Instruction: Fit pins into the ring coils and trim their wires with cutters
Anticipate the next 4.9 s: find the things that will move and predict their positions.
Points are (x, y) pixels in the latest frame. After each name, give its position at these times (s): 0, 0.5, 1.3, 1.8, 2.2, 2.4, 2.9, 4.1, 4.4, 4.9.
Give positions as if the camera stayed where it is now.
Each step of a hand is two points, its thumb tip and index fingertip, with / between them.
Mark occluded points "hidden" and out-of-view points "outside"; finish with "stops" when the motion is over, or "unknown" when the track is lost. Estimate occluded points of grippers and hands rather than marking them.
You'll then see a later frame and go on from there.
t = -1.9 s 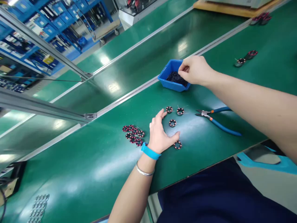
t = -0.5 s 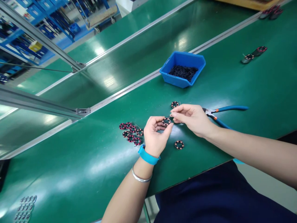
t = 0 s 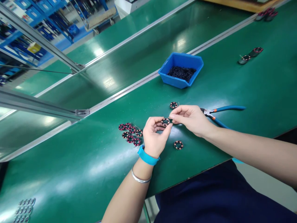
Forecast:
black ring coil with copper windings: (166, 121) (166, 122) (170, 126) (171, 130) stops
black ring coil with copper windings: (174, 105) (174, 105) (174, 105) (176, 104) (159, 120) stops
left hand: (172, 124)/(165, 120) (171, 125)/(167, 117) (173, 129)/(171, 124) (174, 110)/(172, 100) (166, 120)/(158, 118) (165, 121)/(159, 118) (165, 123)/(163, 117) stops
right hand: (166, 120)/(171, 116) (175, 118)/(172, 121) (179, 120)/(172, 120) (172, 73)/(173, 69) (167, 104)/(167, 104) (163, 117)/(164, 116) (170, 116)/(172, 115) (167, 118)/(169, 117) (168, 113)/(168, 115) (169, 117)/(167, 120)

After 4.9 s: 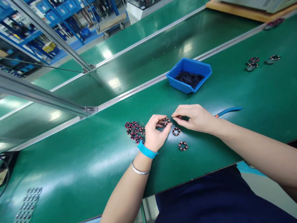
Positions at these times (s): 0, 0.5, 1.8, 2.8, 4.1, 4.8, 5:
black ring coil with copper windings: (187, 109) (187, 109) (187, 109) (168, 130) (170, 131) stops
left hand: (171, 124)/(168, 118) (173, 124)/(170, 120) (185, 116)/(180, 103) (173, 134)/(169, 129) (174, 135)/(172, 129) (174, 135)/(171, 126) (176, 136)/(172, 127)
right hand: (175, 118)/(173, 120) (174, 119)/(174, 122) (193, 89)/(190, 89) (172, 121)/(172, 125) (172, 125)/(174, 128) (176, 125)/(174, 128) (175, 125)/(173, 130)

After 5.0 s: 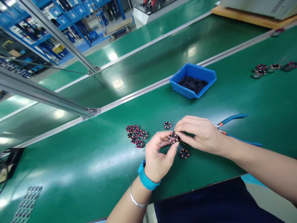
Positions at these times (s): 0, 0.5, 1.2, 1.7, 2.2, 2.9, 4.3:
black ring coil with copper windings: (173, 138) (173, 138) (174, 138) (167, 137) (163, 138) (172, 141) (172, 141)
left hand: (178, 143)/(174, 134) (176, 142)/(174, 135) (177, 142)/(175, 135) (174, 139)/(165, 130) (175, 141)/(169, 132) (182, 145)/(165, 137) (187, 148)/(170, 142)
right hand: (177, 132)/(175, 136) (179, 134)/(172, 138) (181, 133)/(170, 132) (186, 123)/(176, 113) (173, 145)/(169, 136) (167, 136)/(171, 134) (169, 131)/(174, 131)

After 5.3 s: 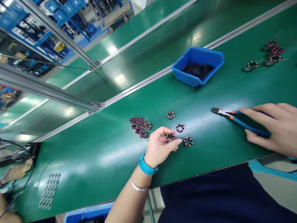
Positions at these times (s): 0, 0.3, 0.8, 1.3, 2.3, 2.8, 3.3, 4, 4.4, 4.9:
black ring coil with copper windings: (170, 136) (170, 138) (170, 141) (171, 143) (172, 143) (172, 144) (163, 135) (155, 131) hidden hidden
blue-handled wire cutters: (234, 115) (233, 115) hidden hidden (205, 139) (203, 140) (211, 129) (184, 112) (185, 110) (191, 107)
left hand: (186, 142)/(174, 135) (183, 142)/(175, 136) (184, 146)/(179, 137) (186, 148)/(180, 139) (186, 149)/(180, 139) (187, 148)/(180, 139) (167, 136)/(165, 131) (182, 130)/(174, 114) (173, 124)/(173, 132) (174, 122)/(168, 135)

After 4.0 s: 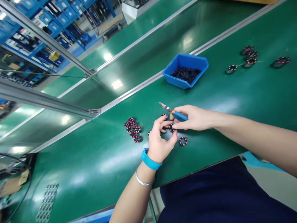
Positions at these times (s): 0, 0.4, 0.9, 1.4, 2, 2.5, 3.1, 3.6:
black ring coil with copper windings: (164, 116) (164, 116) (164, 116) (164, 116) (164, 116) (173, 120) (172, 128) (175, 132)
blue-handled wire cutters: (175, 114) (176, 112) (180, 110) (177, 115) (188, 97) (181, 107) (180, 108) (182, 105)
left hand: (176, 131)/(167, 116) (166, 126)/(167, 134) (166, 124)/(162, 136) (178, 129)/(169, 126) (170, 124)/(158, 109) (179, 128)/(163, 109) (180, 134)/(167, 127) (181, 138)/(168, 127)
right hand: (173, 128)/(174, 122) (170, 130)/(171, 120) (171, 127)/(172, 117) (167, 131)/(170, 123) (176, 109)/(179, 103) (172, 123)/(174, 114) (171, 128)/(173, 116) (171, 124)/(174, 114)

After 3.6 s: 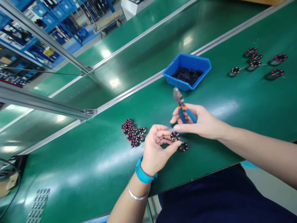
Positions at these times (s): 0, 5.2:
black ring coil with copper windings: (175, 136) (172, 142)
left hand: (182, 143)/(168, 131) (180, 149)/(176, 137)

